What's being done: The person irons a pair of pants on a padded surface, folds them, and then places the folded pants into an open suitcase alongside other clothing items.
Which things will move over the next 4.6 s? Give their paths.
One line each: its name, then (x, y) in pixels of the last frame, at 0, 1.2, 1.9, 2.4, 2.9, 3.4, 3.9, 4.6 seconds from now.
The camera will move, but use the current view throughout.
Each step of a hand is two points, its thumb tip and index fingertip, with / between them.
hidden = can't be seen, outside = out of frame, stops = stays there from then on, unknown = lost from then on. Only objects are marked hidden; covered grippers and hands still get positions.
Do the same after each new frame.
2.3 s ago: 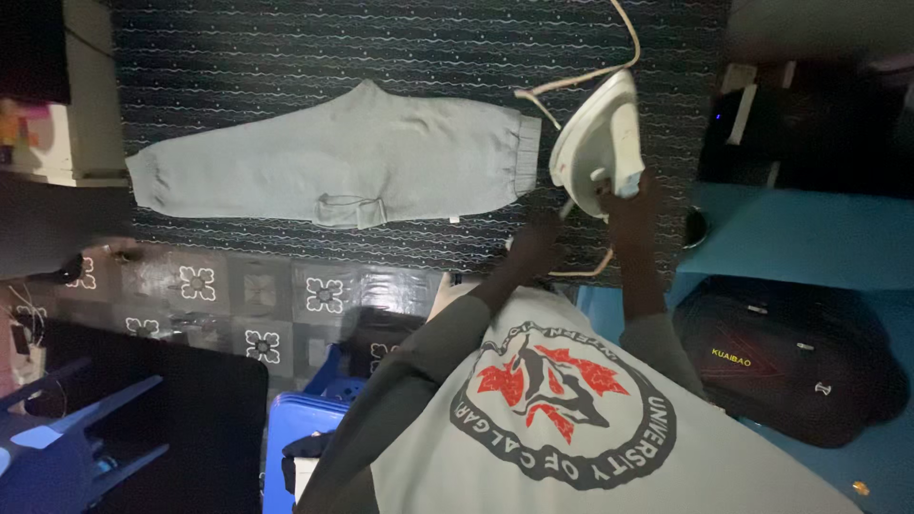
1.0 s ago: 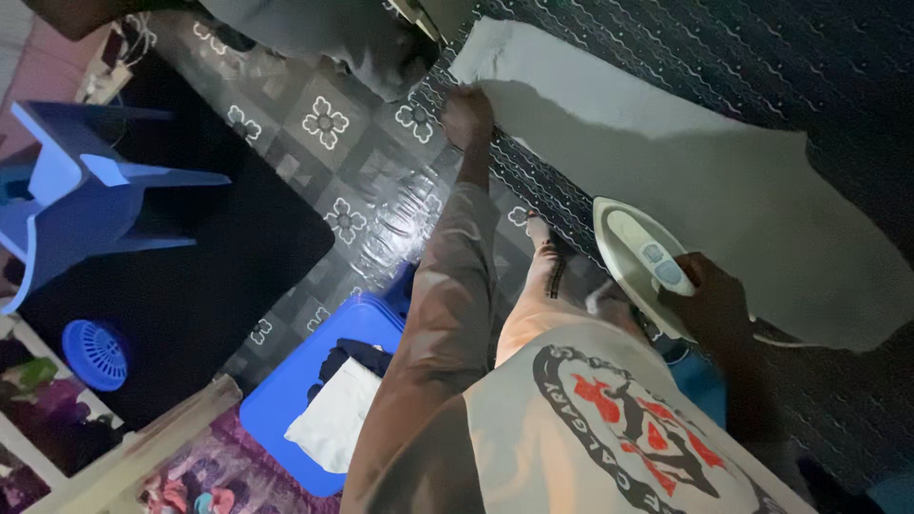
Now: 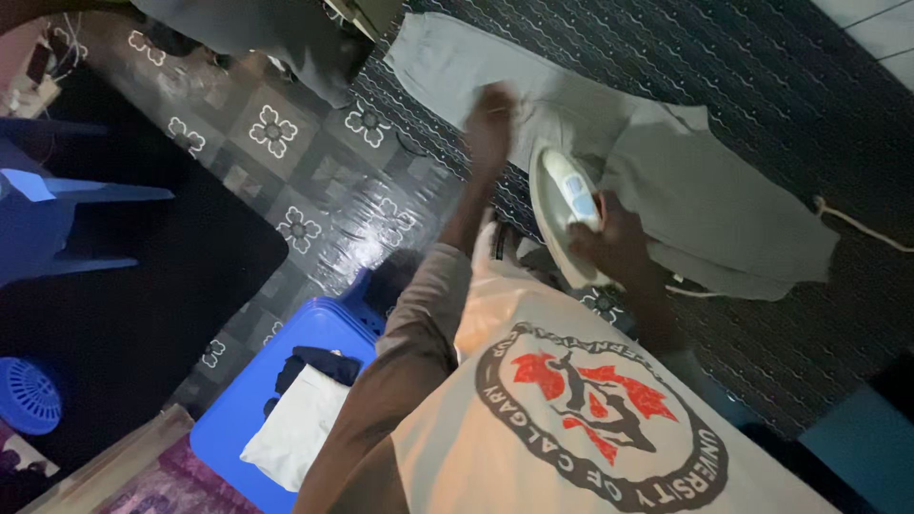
light grey pants: (628, 164) (628, 164) (628, 164) (628, 164) (628, 164) (628, 164) (628, 164) (673, 169)
white corded clothes iron: (567, 211) (528, 79) (485, 101) (490, 116) (595, 154) (622, 215) (772, 315) (809, 338)
left hand: (524, 113)/(525, 101) (472, 140)/(471, 143) (438, 74)/(416, 44) (443, 71)/(421, 40) (537, 139)/(536, 112) (565, 163)/(562, 136) (699, 236)/(704, 215) (844, 288)/(854, 251)
right hand: (570, 228)/(586, 209) (507, 70)/(527, 47) (473, 91)/(491, 67) (480, 108)/(505, 81) (590, 138)/(613, 153) (631, 227)/(656, 223) (772, 345)/(799, 343) (819, 365)/(838, 363)

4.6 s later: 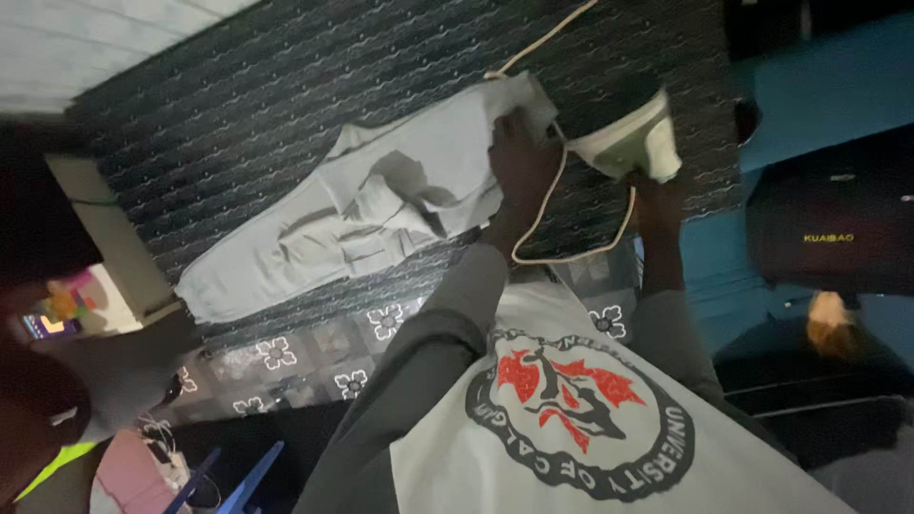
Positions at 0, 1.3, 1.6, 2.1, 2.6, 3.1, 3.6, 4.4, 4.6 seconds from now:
light grey pants: (378, 197) (346, 236) (304, 260) (350, 227) (319, 242) (274, 260) (297, 252) (327, 237) (345, 225)
white corded clothes iron: (631, 143) (663, 122) stops
left hand: (550, 135)/(519, 109) (382, 200)/(381, 193) (237, 281)/(235, 274) (215, 323)/(229, 322) (223, 313)/(209, 313) (191, 326)/(177, 325) (214, 308)/(185, 302) (355, 280)/(351, 284) (391, 249)/(405, 260)
right hand: (635, 178)/(652, 153) (389, 207)/(376, 178) (264, 288)/(249, 262) (308, 262)/(306, 252) (250, 277)/(242, 266) (197, 291)/(186, 283) (237, 275)/(229, 265) (312, 189)/(298, 175) (320, 189)/(316, 164)

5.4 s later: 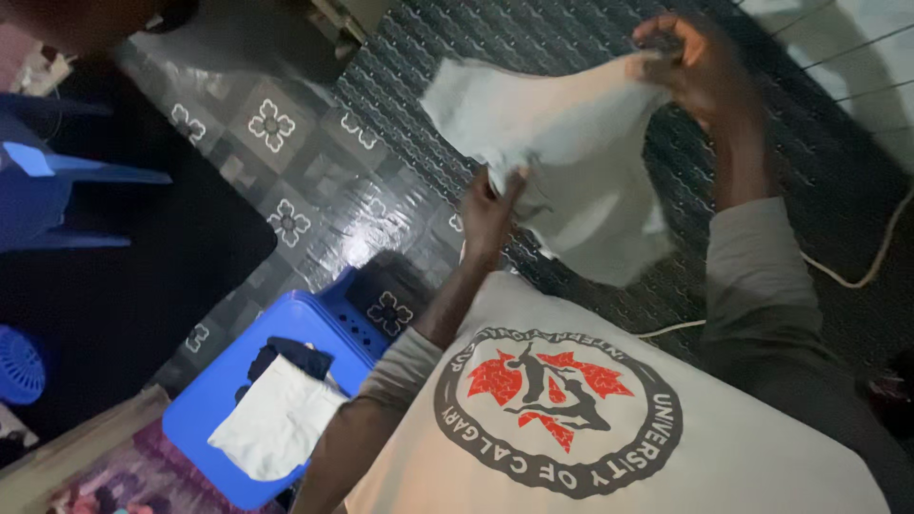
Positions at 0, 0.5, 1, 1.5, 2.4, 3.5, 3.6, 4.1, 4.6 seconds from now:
light grey pants: (571, 150) (575, 4) (556, 89) (558, 138) (564, 121) (574, 131) (574, 131) (578, 152) (620, 170)
left hand: (519, 175)/(515, 174) outside (493, 198)/(499, 196) (516, 147)/(493, 139) (550, 32)/(530, 24) (550, 223)/(543, 187) (548, 224)/(541, 187) (520, 231)/(496, 226) (548, 207)/(530, 177)

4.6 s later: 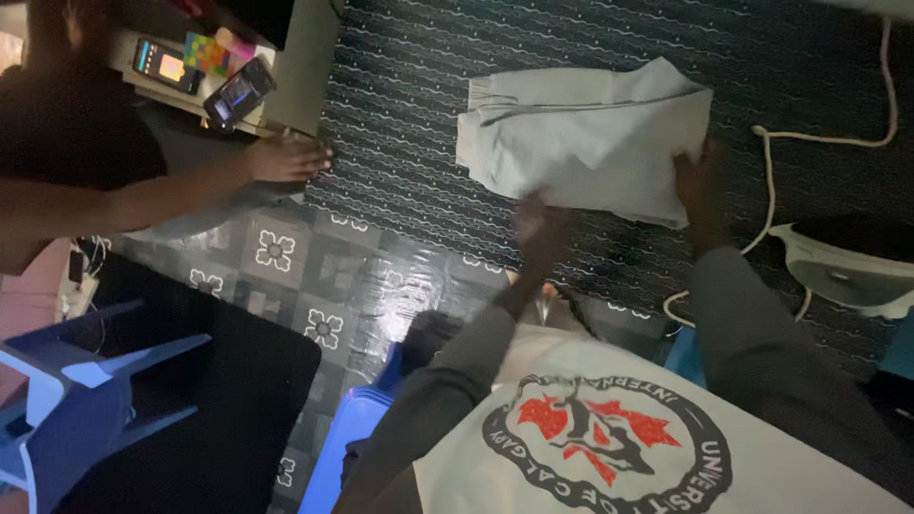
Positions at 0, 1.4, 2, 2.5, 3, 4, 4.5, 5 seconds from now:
white corded clothes iron: (850, 267) (850, 267) (830, 262) (763, 223) (582, 167) (590, 170) (550, 155) (552, 175)
left hand: (539, 207)/(509, 188) (540, 178)/(513, 162) (729, 283)/(718, 251) (693, 259)/(686, 251) (556, 187)/(552, 169) (556, 178)/(542, 147) (513, 147)/(497, 119) (513, 146)/(495, 120)
right hand: (676, 148)/(703, 136) (655, 233)/(671, 222) (856, 297)/(880, 304) (797, 244)/(808, 231) (581, 165)/(596, 125) (579, 145)/(601, 115) (543, 140)/(561, 119) (549, 157)/(567, 129)

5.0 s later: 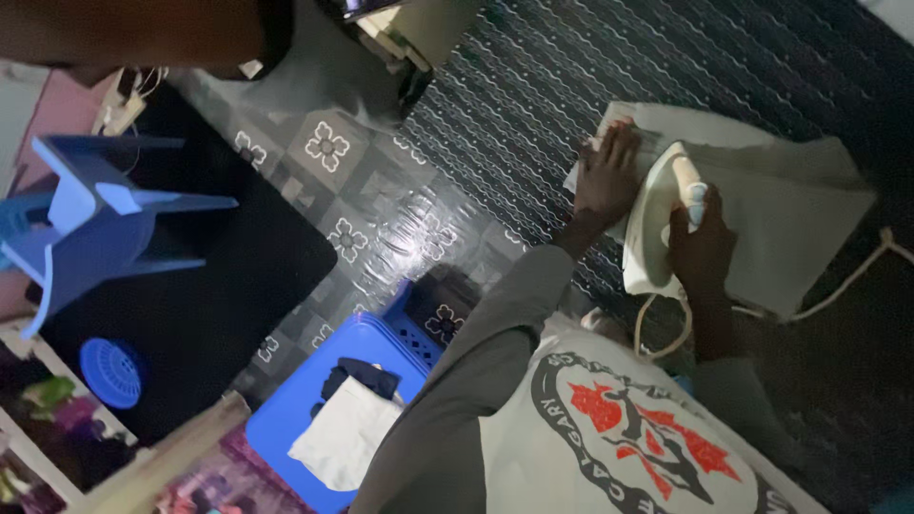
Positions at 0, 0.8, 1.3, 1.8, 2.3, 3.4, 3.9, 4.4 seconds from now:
white corded clothes iron: (663, 217) (648, 173) (636, 186) (618, 211) (685, 196) (669, 226) (711, 225) (717, 235)
left hand: (642, 173)/(636, 137) (606, 163)/(586, 138) (601, 158)/(583, 148) (599, 165)/(588, 153) (641, 161)/(652, 122) (634, 169)/(652, 128) (673, 207)/(681, 182) (674, 208)/(687, 184)
right hand: (681, 207)/(714, 185) (667, 165)/(701, 147) (648, 179)/(684, 155) (637, 200)/(663, 177) (702, 190)/(736, 177) (679, 215)/(715, 198) (725, 220)/(760, 205) (726, 225)/(765, 211)

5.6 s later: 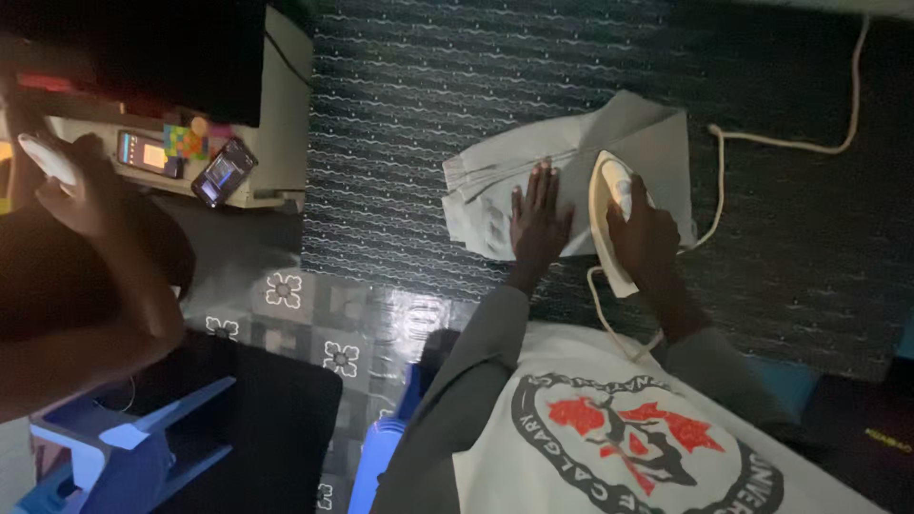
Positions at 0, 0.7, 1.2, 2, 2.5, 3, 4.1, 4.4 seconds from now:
light grey pants: (574, 178) (574, 178) (574, 178) (574, 178) (554, 176) (545, 199) (535, 204) (535, 204)
white corded clothes iron: (614, 217) (668, 208) (692, 201) (680, 229) (554, 212) (558, 223) (599, 253) (624, 257)
left hand: (572, 206)/(553, 167) (624, 209)/(604, 170) (638, 207)/(626, 172) (550, 250)/(517, 259) (516, 226)/(477, 212) (480, 193)/(465, 167) (545, 252)/(514, 225) (542, 250)/(515, 223)
right hand: (609, 204)/(638, 171) (675, 200)/(697, 177) (696, 189)/(718, 161) (695, 240)/(696, 192) (556, 220)/(533, 191) (544, 220)/(548, 193) (594, 253)/(604, 221) (625, 255)/(638, 227)

